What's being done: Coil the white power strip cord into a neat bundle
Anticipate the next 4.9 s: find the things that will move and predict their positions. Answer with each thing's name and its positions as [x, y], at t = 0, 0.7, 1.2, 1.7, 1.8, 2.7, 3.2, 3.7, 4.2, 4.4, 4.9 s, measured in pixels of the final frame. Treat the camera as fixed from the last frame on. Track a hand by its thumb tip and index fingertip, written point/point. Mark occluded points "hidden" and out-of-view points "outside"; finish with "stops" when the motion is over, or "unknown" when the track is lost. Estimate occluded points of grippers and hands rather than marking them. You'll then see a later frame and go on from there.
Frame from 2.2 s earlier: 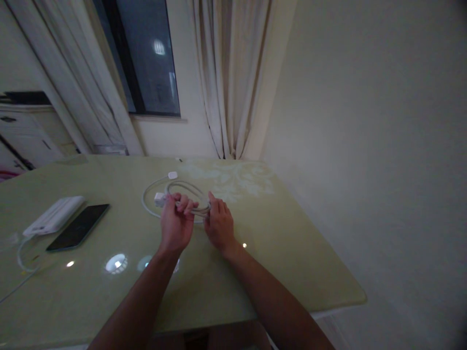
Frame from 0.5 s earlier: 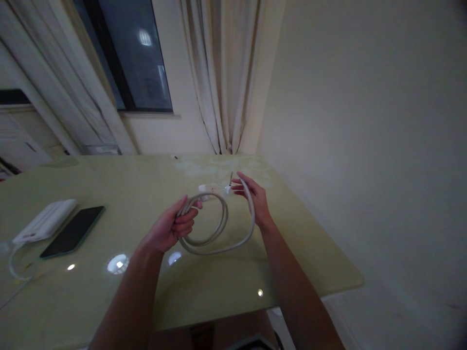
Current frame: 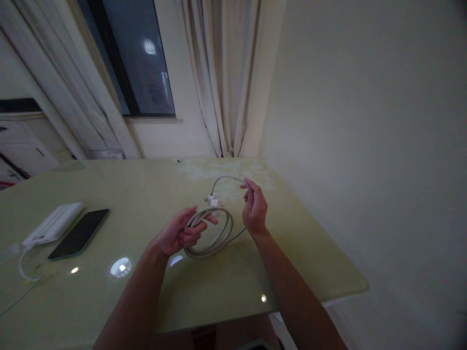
white power strip with cord: [213, 224] [221, 227] [212, 236] [200, 217] [184, 208] [212, 204] [226, 205] [259, 186] stops
left hand: [199, 208]/[212, 221] [213, 218]/[231, 224] [205, 205]/[221, 227] [192, 197]/[199, 196] [180, 192]/[184, 189] [191, 194]/[205, 204] [202, 207]/[202, 211] [211, 210]/[212, 216] [209, 220]/[214, 218] [213, 220]/[216, 220] [217, 222]/[217, 228]
right hand: [249, 192]/[245, 181] [272, 198]/[264, 195] [226, 214]/[218, 207] [203, 244]/[198, 224] [191, 260]/[190, 257] [223, 199]/[222, 202] [241, 195]/[240, 200] [270, 182]/[277, 185] [209, 221]/[207, 218] [215, 217]/[213, 218] [217, 214]/[218, 220]

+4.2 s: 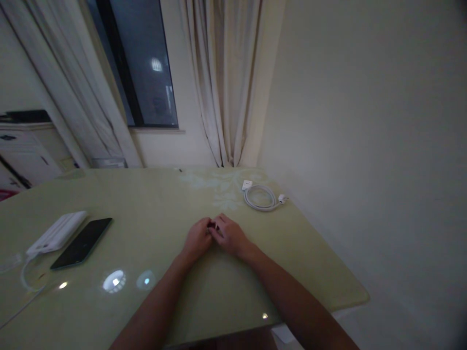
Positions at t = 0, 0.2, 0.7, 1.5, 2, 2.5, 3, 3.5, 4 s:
white power strip with cord: [260, 197] [260, 197] [260, 197] [260, 197] [260, 196] [260, 195] [251, 202] [216, 214] [208, 210]
left hand: [210, 229]/[215, 227] [214, 229]/[217, 229] [218, 230]/[218, 236] [221, 226]/[219, 219] [225, 238]/[219, 220] [227, 241]/[223, 221] [219, 226]/[216, 216] [206, 210]/[211, 213] [192, 207]/[195, 211]
right hand: [210, 229]/[208, 226] [216, 226]/[214, 226] [218, 223]/[219, 229] [237, 208]/[238, 202] [257, 207]/[261, 205] [256, 208]/[257, 205] [242, 210]/[242, 210] [215, 220]/[211, 222] [250, 197]/[245, 198]

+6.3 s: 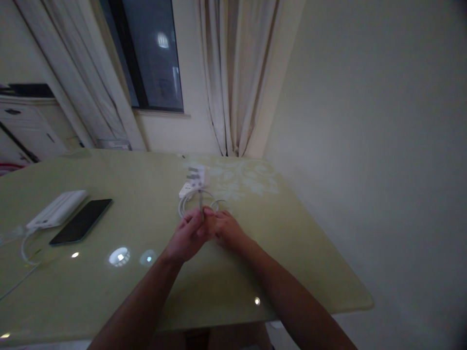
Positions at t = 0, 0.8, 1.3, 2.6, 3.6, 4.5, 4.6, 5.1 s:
white power strip with cord: [198, 199] [212, 207] [213, 208] [211, 215] [220, 214] [213, 203] [213, 204] [215, 197]
left hand: [199, 212]/[209, 214] [177, 189]/[182, 186] [198, 196]/[200, 196] [172, 189]/[172, 181] [206, 206]/[211, 200] [151, 191]/[155, 190] [152, 195]/[154, 193] [154, 199]/[144, 189]
right hand: [208, 231]/[206, 231] [239, 195]/[239, 198] [245, 195]/[249, 187] [272, 187]/[266, 187] [250, 189]/[246, 189] [273, 189]/[272, 192] [276, 189]/[274, 192] [268, 188]/[267, 185]

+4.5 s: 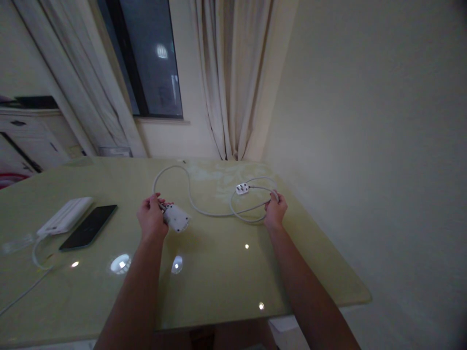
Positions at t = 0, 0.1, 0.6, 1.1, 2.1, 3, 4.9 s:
white power strip with cord: [215, 206] [215, 206] [216, 200] [220, 200] [213, 205] [214, 204] [212, 183]
left hand: [156, 196]/[159, 195] [156, 200]/[158, 198] [158, 203]/[148, 195] [211, 207]/[203, 188] [191, 193]/[176, 180] [268, 156]/[272, 148] [165, 205]/[169, 214]
right hand: [273, 190]/[271, 193] [275, 190]/[273, 194] [267, 190]/[266, 186] [280, 186]/[268, 184] [261, 192]/[259, 192] [209, 236]/[210, 230] [303, 140]/[296, 139]

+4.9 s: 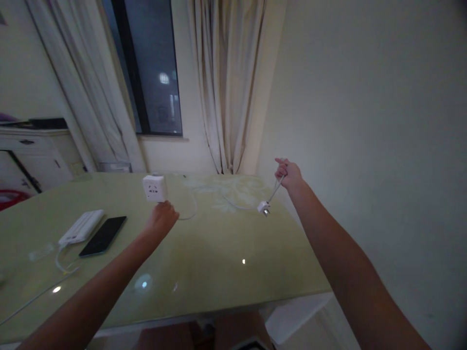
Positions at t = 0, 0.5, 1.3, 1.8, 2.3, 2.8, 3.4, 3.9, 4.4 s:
white power strip with cord: [212, 194] [221, 200] [223, 203] [226, 205] [227, 206] [219, 204] [220, 203] [220, 206] [213, 205]
left hand: [172, 214]/[175, 222] [160, 234]/[162, 239] [198, 250]/[207, 234] [200, 265]/[213, 254] [196, 245]/[207, 240] [167, 228]/[176, 217] [235, 232]/[240, 231] [213, 225]/[219, 229] [224, 231]/[225, 235]
right hand: [284, 159]/[278, 158] [319, 227]/[316, 224] [278, 231]/[276, 235] [277, 231]/[276, 235] [277, 231]/[276, 235] [242, 220]/[244, 218] [261, 205]/[271, 198] [245, 212]/[246, 206] unknown

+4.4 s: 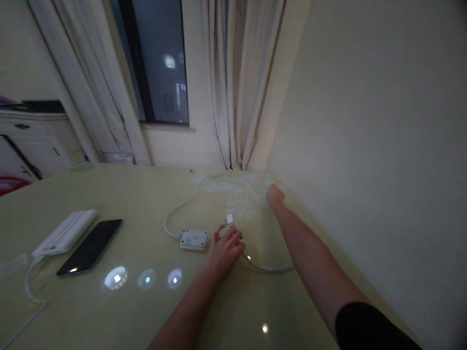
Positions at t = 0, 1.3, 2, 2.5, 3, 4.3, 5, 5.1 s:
white power strip with cord: [226, 209] [235, 206] [251, 204] [252, 212] [247, 216] [235, 220] [231, 224] [229, 220]
left hand: [241, 244]/[241, 249] [193, 222]/[189, 228] [214, 221]/[218, 220] [250, 237]/[240, 240] [246, 242]/[242, 219] [214, 216]/[206, 211] [172, 209]/[186, 226] [143, 213]/[158, 225]

